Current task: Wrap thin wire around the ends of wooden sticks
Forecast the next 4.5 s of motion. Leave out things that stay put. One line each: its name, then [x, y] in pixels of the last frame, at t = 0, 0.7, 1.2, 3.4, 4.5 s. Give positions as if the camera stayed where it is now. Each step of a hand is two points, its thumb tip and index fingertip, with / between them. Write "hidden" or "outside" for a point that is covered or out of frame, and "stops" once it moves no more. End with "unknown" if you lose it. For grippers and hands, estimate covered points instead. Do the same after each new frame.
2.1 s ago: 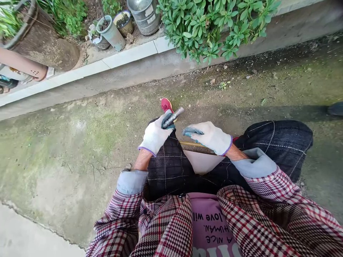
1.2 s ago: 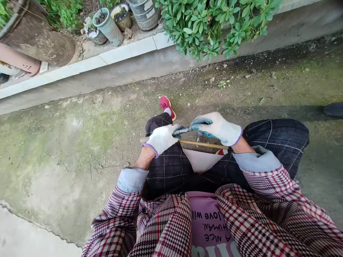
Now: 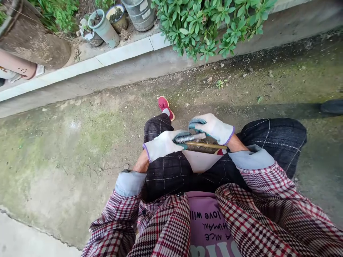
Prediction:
wooden stick with wire-wrapped end: [172, 134] [177, 143] [196, 161] [198, 151] [187, 137]
thin metal wire: hidden hidden hidden [213, 155] [205, 139]
right hand: [192, 127]/[192, 131] [196, 147]/[194, 147] [219, 153]/[215, 155] [218, 161]/[215, 163] [215, 157]/[209, 158]

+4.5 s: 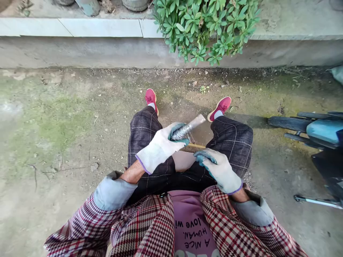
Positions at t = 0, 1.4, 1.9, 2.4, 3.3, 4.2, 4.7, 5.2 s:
wooden stick with wire-wrapped end: [176, 136] hidden [173, 153] [178, 141] [160, 135] [160, 122] [161, 127] [161, 118]
thin metal wire: [192, 138] hidden hidden [196, 143] hidden hidden hidden [178, 117]
right hand: [200, 157]/[194, 157] [206, 153]/[202, 156] [199, 163]/[193, 162] [201, 159]/[195, 159] [184, 136]/[182, 137] [184, 121]/[185, 125] unknown

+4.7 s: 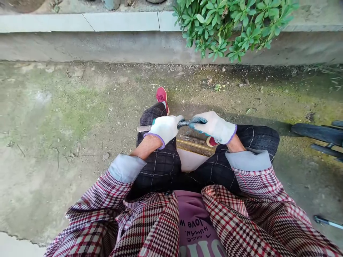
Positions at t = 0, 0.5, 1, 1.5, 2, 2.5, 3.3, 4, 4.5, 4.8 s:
wooden stick with wire-wrapped end: [170, 125] [171, 116] [180, 128] [172, 126] [178, 124] [168, 128] [168, 126] [169, 125] [176, 121] [171, 121]
thin metal wire: hidden [189, 116] [201, 120] [199, 122] [198, 123] [194, 127] [191, 127] [189, 126] [195, 122] [188, 127]
left hand: [177, 127]/[180, 123] [179, 121]/[182, 109] [185, 134]/[192, 125] [177, 128]/[180, 124] [186, 130]/[190, 119] [176, 130]/[180, 127] [174, 129]/[179, 126] [176, 126]/[180, 121] [184, 128]/[188, 119] [177, 124]/[181, 115]

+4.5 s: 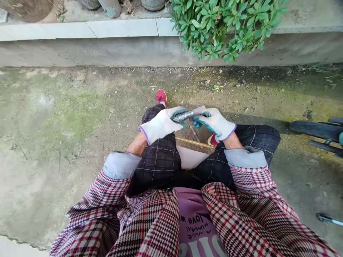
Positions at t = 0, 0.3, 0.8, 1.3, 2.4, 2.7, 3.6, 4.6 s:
wooden stick with wire-wrapped end: [175, 119] [170, 119] [176, 120] [169, 123] [168, 126] [177, 126] [173, 128] [172, 128]
thin metal wire: [193, 119] [186, 123] [194, 122] hidden hidden [195, 121] [194, 123] [193, 125]
short thin stick: [195, 133] [195, 133] [196, 133] hidden hidden hidden [200, 139] hidden
left hand: [183, 125]/[186, 116] [176, 121]/[179, 113] [183, 126]/[187, 118] [175, 124]/[179, 119] [175, 127]/[179, 125] [182, 132]/[188, 126] [180, 131]/[185, 127] [178, 130]/[184, 126]
right hand: [193, 118]/[194, 121] [188, 131]/[188, 134] [195, 117]/[195, 119] [190, 126]/[191, 130] [190, 126]/[194, 130] [194, 118]/[196, 120] [197, 116]/[197, 121] [195, 120]/[196, 124]

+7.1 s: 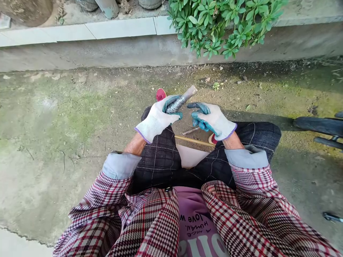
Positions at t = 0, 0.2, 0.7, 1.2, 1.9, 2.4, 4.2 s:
wooden stick with wire-wrapped end: [170, 109] [175, 117] [169, 110] [166, 106] [178, 128] [172, 116] hidden
thin metal wire: [187, 105] [187, 105] [188, 103] [184, 109] [197, 120] [189, 114] [185, 115]
left hand: [180, 117]/[181, 100] [184, 123]/[186, 107] [182, 116]/[181, 102] [177, 109]/[176, 94] [186, 131]/[194, 126] [176, 119]/[181, 108] unknown
right hand: [191, 115]/[188, 110] [191, 117]/[190, 113] [189, 120]/[187, 109] [188, 121]/[190, 123] [195, 113]/[198, 115] [191, 121]/[195, 125] [192, 123]/[193, 125]

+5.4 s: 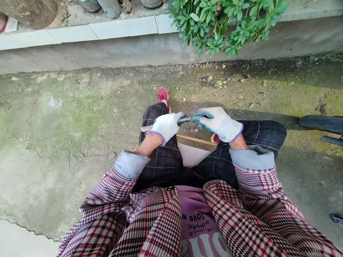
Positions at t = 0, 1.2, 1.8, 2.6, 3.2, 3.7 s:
wooden stick with wire-wrapped end: [173, 123] [178, 120] [175, 129] [169, 125] [175, 116] [179, 125]
thin metal wire: hidden hidden [197, 123] [195, 123] [192, 115] [199, 120]
left hand: [178, 125]/[183, 119] [183, 127]/[190, 117] [181, 132]/[188, 128] [176, 127]/[181, 124] [181, 119]/[185, 108] [184, 130]/[190, 126]
right hand: [196, 119]/[195, 122] [198, 114]/[199, 116] [198, 118]/[202, 121] [196, 118]/[197, 121] [193, 121]/[194, 126] [197, 115]/[198, 118]

